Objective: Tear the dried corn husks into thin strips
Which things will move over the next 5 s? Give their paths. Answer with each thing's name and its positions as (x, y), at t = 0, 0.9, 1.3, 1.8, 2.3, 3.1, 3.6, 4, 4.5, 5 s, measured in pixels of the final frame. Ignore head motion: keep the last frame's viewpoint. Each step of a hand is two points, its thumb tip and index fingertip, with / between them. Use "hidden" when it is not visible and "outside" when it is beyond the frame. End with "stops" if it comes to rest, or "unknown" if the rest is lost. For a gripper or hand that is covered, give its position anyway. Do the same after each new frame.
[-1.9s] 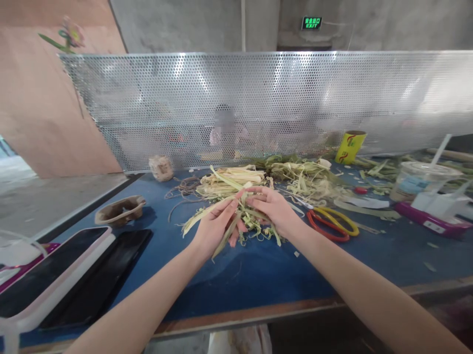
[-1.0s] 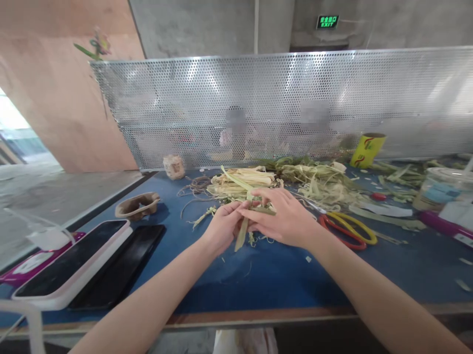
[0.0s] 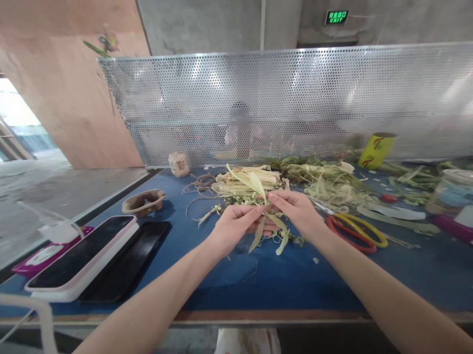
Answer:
pale green corn husk strip: (265, 205) (262, 208) (262, 209) (268, 207) (265, 213) (270, 214) (260, 208) (259, 207) (255, 210) (259, 208)
left hand: (266, 207)/(276, 210) (268, 215)/(267, 208) (270, 218)/(272, 214) (271, 215)/(272, 216) (263, 203)/(273, 218) (266, 220)/(268, 232) (263, 206)/(264, 219) (263, 207)/(264, 215) (256, 200)/(260, 206) (259, 206)/(259, 207)
right hand: (267, 197)/(263, 204) (267, 210)/(266, 205) (264, 204)/(263, 214) (271, 198)/(274, 201) (261, 211)/(262, 210) (263, 211)/(266, 212) (258, 219)/(260, 206) (266, 220)/(260, 211) (269, 214)/(256, 208) (261, 219)/(262, 222)

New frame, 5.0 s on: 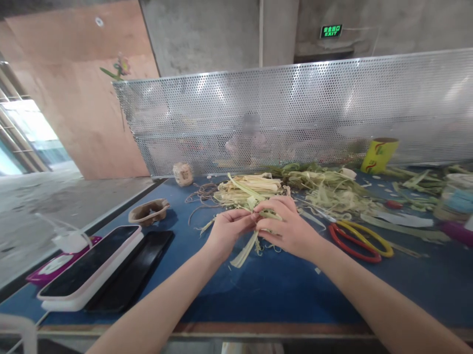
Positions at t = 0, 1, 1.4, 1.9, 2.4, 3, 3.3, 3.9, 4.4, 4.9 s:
left hand: (259, 215)/(258, 216) (256, 215)/(252, 213) (251, 212)/(251, 208) (256, 218)/(254, 216) (265, 224)/(266, 225) (265, 228)/(268, 229) (269, 231)/(270, 233) (267, 226)/(268, 228) (269, 227)/(272, 219) (264, 221)/(265, 212)
right hand: (261, 227)/(262, 231) (269, 217)/(273, 182) (272, 215)/(264, 183) (268, 219)/(264, 214) (262, 215)/(268, 219) (266, 216)/(263, 215) (265, 213)/(267, 211) (266, 211)/(260, 212) (266, 211)/(266, 206) (270, 210)/(266, 210)

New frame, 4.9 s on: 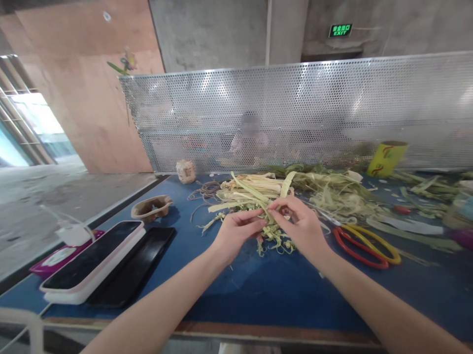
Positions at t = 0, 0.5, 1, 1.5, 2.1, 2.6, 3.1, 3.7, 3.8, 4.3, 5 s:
pale green corn husk strip: (268, 212) (266, 212) (269, 215) (274, 217) (264, 220) (260, 220) (261, 217) (257, 219) (259, 220) (259, 217) (259, 212)
left hand: (268, 221)/(269, 212) (266, 221)/(266, 210) (265, 218)/(267, 217) (272, 228)/(275, 227) (275, 230)/(276, 237) (273, 223)/(265, 246) (268, 217)/(266, 235) (266, 226)/(262, 243) (266, 226)/(262, 242) (269, 215)/(266, 229) (262, 207)/(263, 217)
right hand: (274, 211)/(271, 210) (271, 213)/(267, 208) (272, 220)/(275, 186) (273, 219)/(297, 181) (268, 224)/(269, 188) (268, 224)/(261, 196) (285, 208)/(267, 212) (272, 218)/(254, 212) (277, 218)/(253, 214) (269, 226)/(267, 224) (271, 219)/(267, 220)

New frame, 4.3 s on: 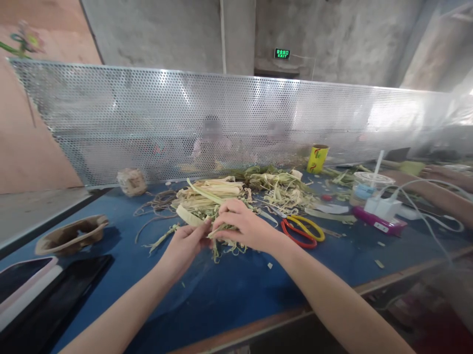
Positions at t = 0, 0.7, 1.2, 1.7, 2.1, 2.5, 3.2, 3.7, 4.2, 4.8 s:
pale green corn husk strip: (207, 226) (207, 222) (214, 223) (215, 222) (213, 217) (214, 219) (212, 204) (220, 211) (225, 217) (226, 206)
left hand: (216, 222)/(216, 238) (209, 216)/(212, 226) (216, 231)/(214, 225) (216, 231)/(214, 219) (216, 230)/(213, 215) (214, 228)/(214, 212) (202, 218)/(199, 207) (213, 225)/(211, 216) (219, 229)/(214, 219) (196, 230)/(204, 211)
right hand: (216, 235)/(215, 233) (218, 227)/(215, 228) (222, 220)/(221, 223) (222, 219)/(222, 222) (224, 224)/(217, 215) (221, 221)/(220, 220) (255, 201)/(251, 210) (216, 234)/(212, 219) (214, 237)/(208, 229) (241, 196)/(239, 193)

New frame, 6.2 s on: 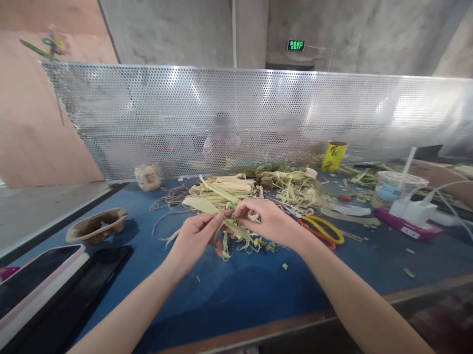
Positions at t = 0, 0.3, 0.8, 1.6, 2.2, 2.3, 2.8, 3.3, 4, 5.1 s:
pale green corn husk strip: (225, 218) (225, 219) (222, 214) (219, 212) (224, 212) (224, 214) (213, 213) (223, 215) (226, 215) (230, 216)
left hand: (227, 217)/(233, 222) (234, 226)/(233, 219) (229, 220)/(222, 216) (216, 208)/(221, 207) (221, 213)/(228, 210) (222, 215)/(228, 210) (221, 217)/(218, 216) (225, 216)/(229, 217) (224, 216)/(233, 210) (231, 230)/(229, 211)
right hand: (243, 220)/(237, 219) (241, 213)/(237, 209) (235, 222)/(232, 218) (244, 210)/(239, 211) (245, 211)/(239, 212) (244, 212)/(238, 214) (247, 216)/(244, 222) (224, 229)/(224, 219) (229, 221)/(234, 221) (234, 217)/(238, 211)

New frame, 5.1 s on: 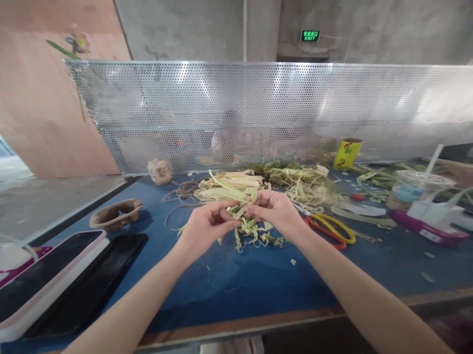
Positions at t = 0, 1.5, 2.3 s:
left hand: (242, 222)/(239, 205) (242, 214)/(246, 216) (240, 220)/(237, 217)
right hand: (244, 210)/(248, 205) (244, 210)/(243, 211) (247, 218)/(244, 217)

